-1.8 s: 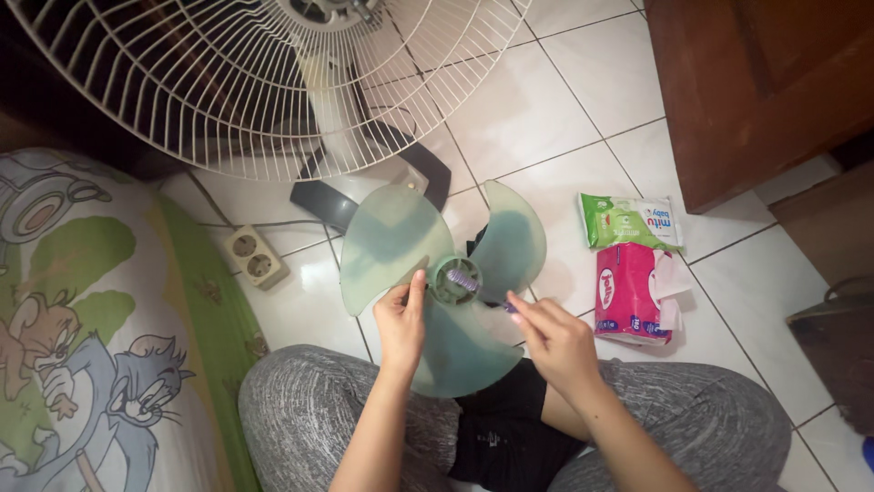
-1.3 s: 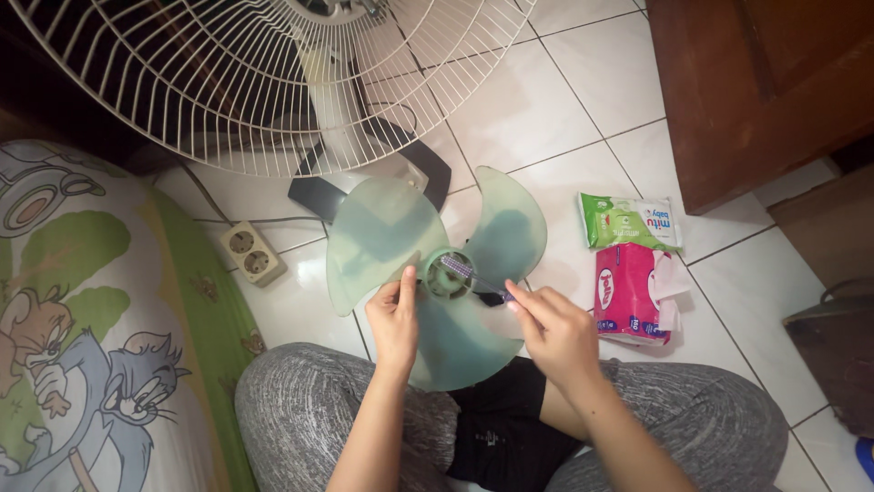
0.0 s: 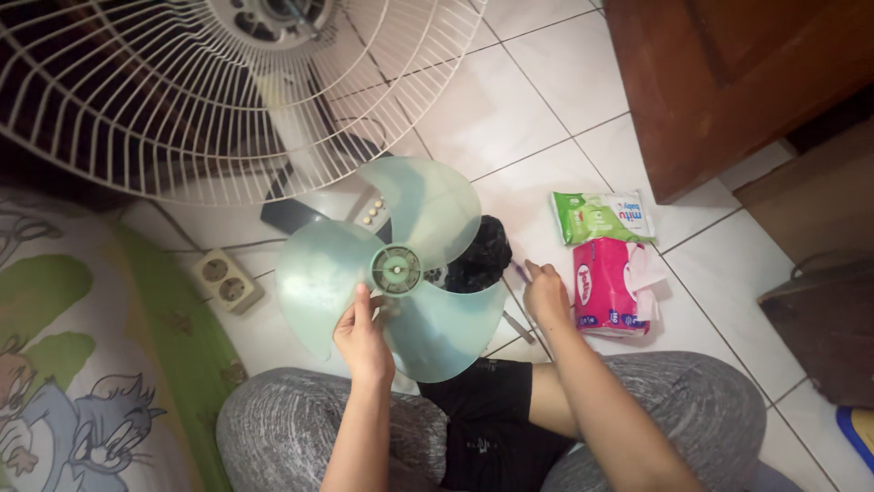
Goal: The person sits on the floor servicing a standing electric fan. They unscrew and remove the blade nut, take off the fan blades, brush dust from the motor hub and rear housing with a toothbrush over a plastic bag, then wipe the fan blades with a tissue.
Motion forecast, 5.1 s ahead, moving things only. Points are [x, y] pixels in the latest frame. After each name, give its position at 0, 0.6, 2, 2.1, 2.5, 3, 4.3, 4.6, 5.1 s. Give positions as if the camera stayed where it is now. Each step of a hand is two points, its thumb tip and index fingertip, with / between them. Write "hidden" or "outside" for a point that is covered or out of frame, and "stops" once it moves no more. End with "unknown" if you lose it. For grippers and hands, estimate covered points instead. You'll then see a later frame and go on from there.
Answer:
translucent green fan blade: [396, 269] [403, 261] [407, 254] [410, 253] [379, 254] [377, 248] [394, 260] [393, 258] [401, 252]
purple toothbrush: [524, 276] [543, 299] stops
white tissue: [645, 269] [648, 269] [499, 242] [508, 236] [526, 241] [517, 252] [521, 233] [526, 288] [500, 323]
left hand: [360, 289]/[379, 290] [369, 293]/[388, 289] [371, 284]/[394, 288] [374, 284]/[398, 288] [348, 290]/[370, 287] [352, 291]/[379, 283] [376, 303]/[395, 280] [374, 300]/[393, 278] [389, 295]/[409, 273]
right hand: [524, 273]/[518, 245] [652, 249]/[669, 256] [506, 263]/[507, 254] [509, 252]/[513, 244] [541, 218]/[539, 209] [515, 248]/[512, 236] [521, 232]/[523, 217] [526, 282]/[528, 269] [517, 309]/[522, 293]

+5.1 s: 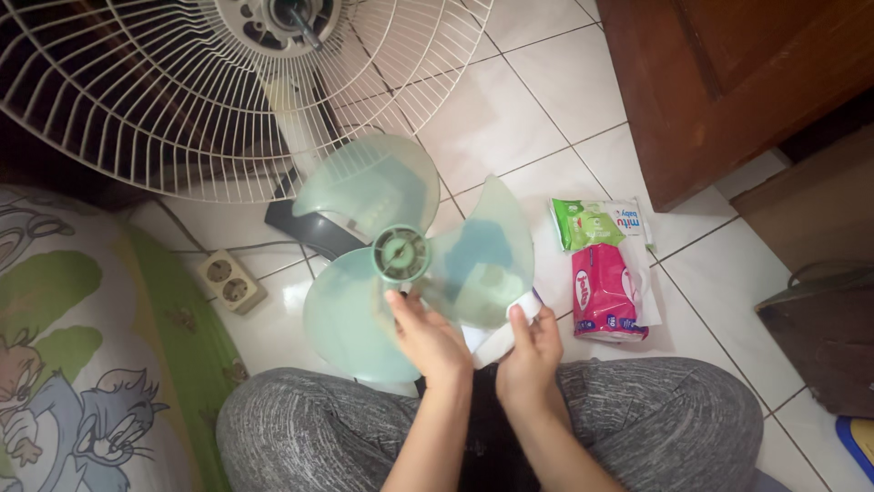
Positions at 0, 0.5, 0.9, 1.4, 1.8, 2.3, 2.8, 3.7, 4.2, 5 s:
translucent green fan blade: [402, 254] [439, 247] [453, 256] [441, 280] [457, 280] [456, 278] [460, 281] [465, 283] [473, 288] [478, 290]
white tissue: [498, 325] [564, 254] [582, 240] [520, 271] [517, 278] [588, 249] [479, 278] [491, 271] [508, 272] [507, 288]
left hand: [389, 297]/[409, 276] [408, 303]/[429, 286] [385, 299]/[427, 277] [422, 280]/[443, 277] [436, 280]/[456, 272] [430, 286]/[448, 287] [438, 297]/[451, 279] [426, 295]/[446, 290] [430, 304]/[448, 298] [445, 297]/[454, 297]
right hand: [516, 312]/[521, 297] [564, 228]/[565, 213] [574, 214]/[573, 199] [531, 251]/[530, 240] [516, 276]/[519, 268] [608, 260]/[608, 242] [472, 301]/[478, 287] [496, 276]/[502, 269] [528, 286]/[525, 273] [498, 278]/[499, 271]

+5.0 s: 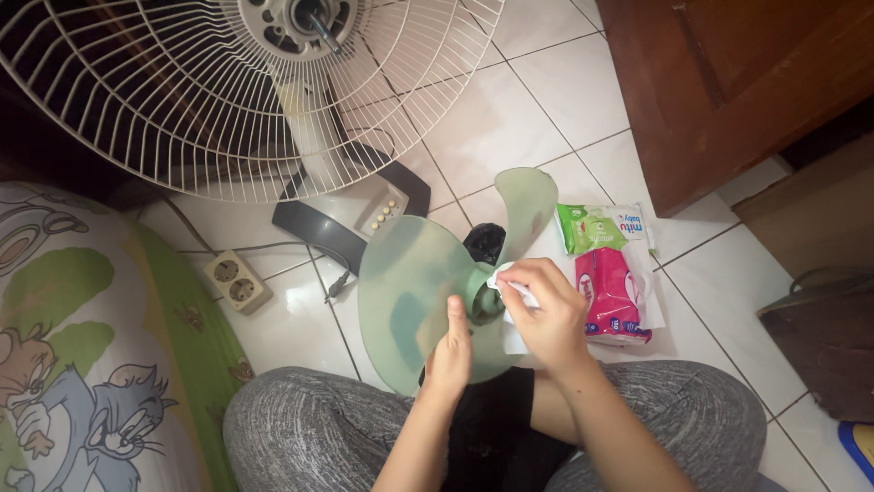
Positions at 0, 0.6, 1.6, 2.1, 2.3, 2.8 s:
left hand: [450, 299]/[459, 299] [467, 296]/[463, 286] [463, 288]/[468, 297] [465, 276]/[460, 276] [461, 269]/[455, 270] [458, 272]/[455, 282]
right hand: [503, 280]/[505, 273] [503, 283]/[513, 262] [514, 285]/[511, 265] [508, 278]/[504, 270] [510, 274]/[505, 266] [524, 286]/[503, 275]

